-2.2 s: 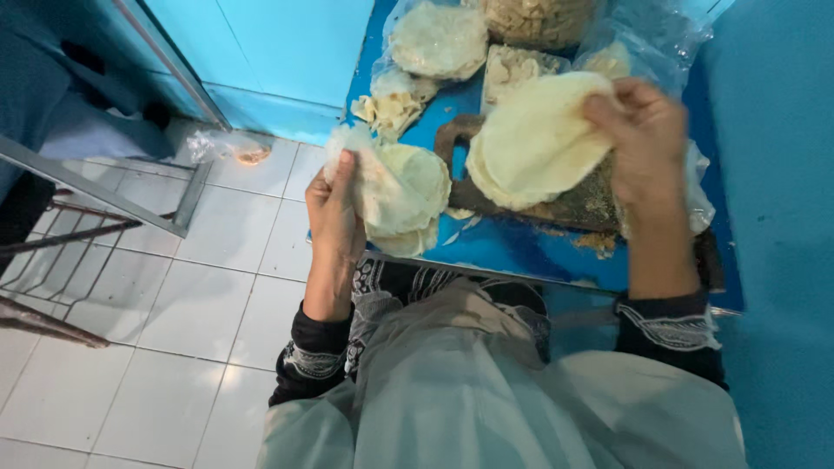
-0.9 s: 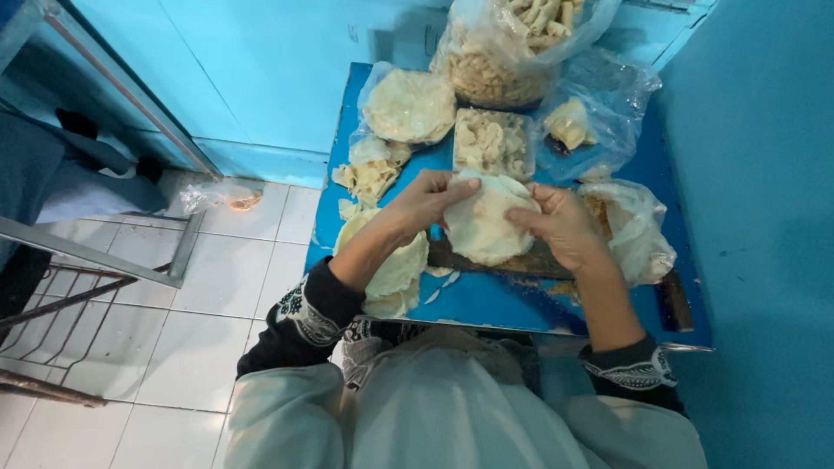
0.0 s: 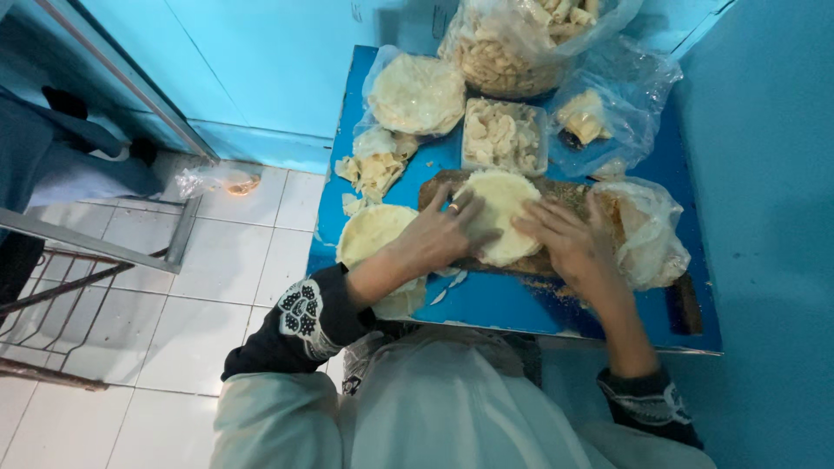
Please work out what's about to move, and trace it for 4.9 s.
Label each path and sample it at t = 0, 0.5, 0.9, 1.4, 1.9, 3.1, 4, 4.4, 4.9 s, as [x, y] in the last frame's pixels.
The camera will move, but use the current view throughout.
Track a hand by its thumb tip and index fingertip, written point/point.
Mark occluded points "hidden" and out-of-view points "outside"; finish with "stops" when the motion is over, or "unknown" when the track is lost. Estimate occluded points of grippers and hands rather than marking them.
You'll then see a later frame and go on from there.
thin round pastry wrapper: hidden [395, 246] [394, 247] [412, 258] [399, 251] [502, 259] [465, 236] [476, 259] [487, 255]
thin round pastry wrapper: hidden hidden hidden [412, 258] [396, 257] [500, 260] [463, 236] [473, 260] [484, 255]
left hand: [474, 251]/[498, 230] [389, 248]/[378, 200] [391, 218]/[381, 208] [418, 262]/[416, 237] [383, 223]/[376, 229] [473, 240]/[482, 235] [453, 235]/[469, 249] [458, 247]/[467, 246] [468, 261]/[469, 250]
right hand: [549, 237]/[519, 221] [554, 249]/[550, 227] [511, 262]/[507, 246] [432, 255]/[426, 225] [423, 266]/[410, 259] [520, 234]/[513, 201] [465, 261]/[478, 242] [486, 255]/[493, 244] [498, 245]/[502, 237]

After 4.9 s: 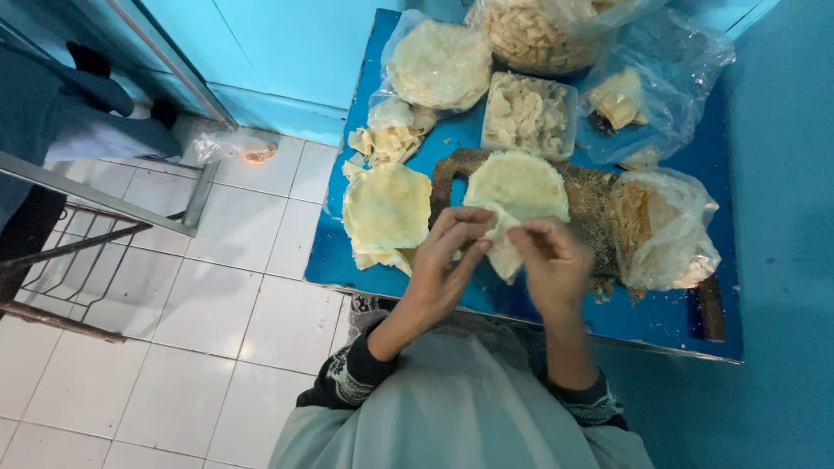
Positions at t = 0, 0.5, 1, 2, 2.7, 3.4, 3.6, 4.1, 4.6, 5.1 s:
thin round pastry wrapper: [502, 242] [495, 260] [499, 252] [495, 262] [473, 257] [500, 264] [486, 253] [502, 248] [497, 255] [505, 263]
thin round pastry wrapper: [498, 242] [488, 254] [488, 246] [487, 256] [472, 256] [480, 260] [476, 248] [481, 247] [467, 252] [468, 258]
left hand: [481, 247]/[483, 237] [481, 236]/[480, 227] [472, 237]/[471, 231] [484, 244]/[480, 252] [473, 245]/[475, 243] [461, 248]/[461, 256] [487, 280]/[471, 222] [474, 250]/[476, 242] [460, 224]/[466, 218] [463, 232]/[472, 227]
right hand: [514, 232]/[518, 224] [519, 234]/[520, 230] [517, 229]/[528, 221] [506, 242]/[512, 221] [490, 252]/[497, 234] [522, 231]/[531, 224] [497, 248]/[505, 240] [497, 242]/[510, 220] [519, 228]/[525, 221] [503, 225]/[513, 222]

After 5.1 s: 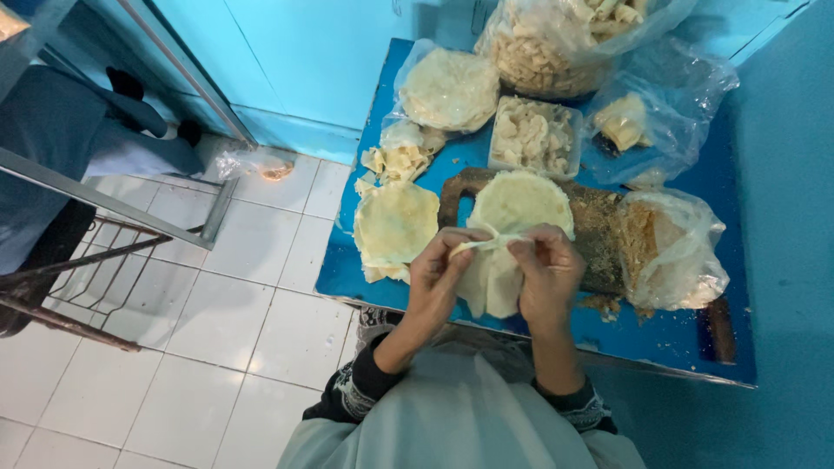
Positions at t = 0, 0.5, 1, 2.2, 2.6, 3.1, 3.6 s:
thin round pastry wrapper: [504, 275] [511, 265] [520, 262] [514, 220] [508, 215] [517, 201] [517, 201]
thin round pastry wrapper: [476, 275] [474, 267] [452, 258] [345, 250] [342, 254] [412, 235] [517, 233]
left hand: [471, 249]/[479, 244] [462, 238]/[471, 239] [408, 230]/[422, 232] [302, 241]/[325, 236] [304, 243]/[323, 239] [396, 230]/[414, 225] [484, 203]/[499, 206]
right hand: [511, 243]/[520, 240] [539, 241]/[538, 237] [550, 244]/[540, 226] [540, 238]/[528, 220] [523, 244]/[513, 231] [534, 261]/[536, 230] [553, 237]/[554, 204]

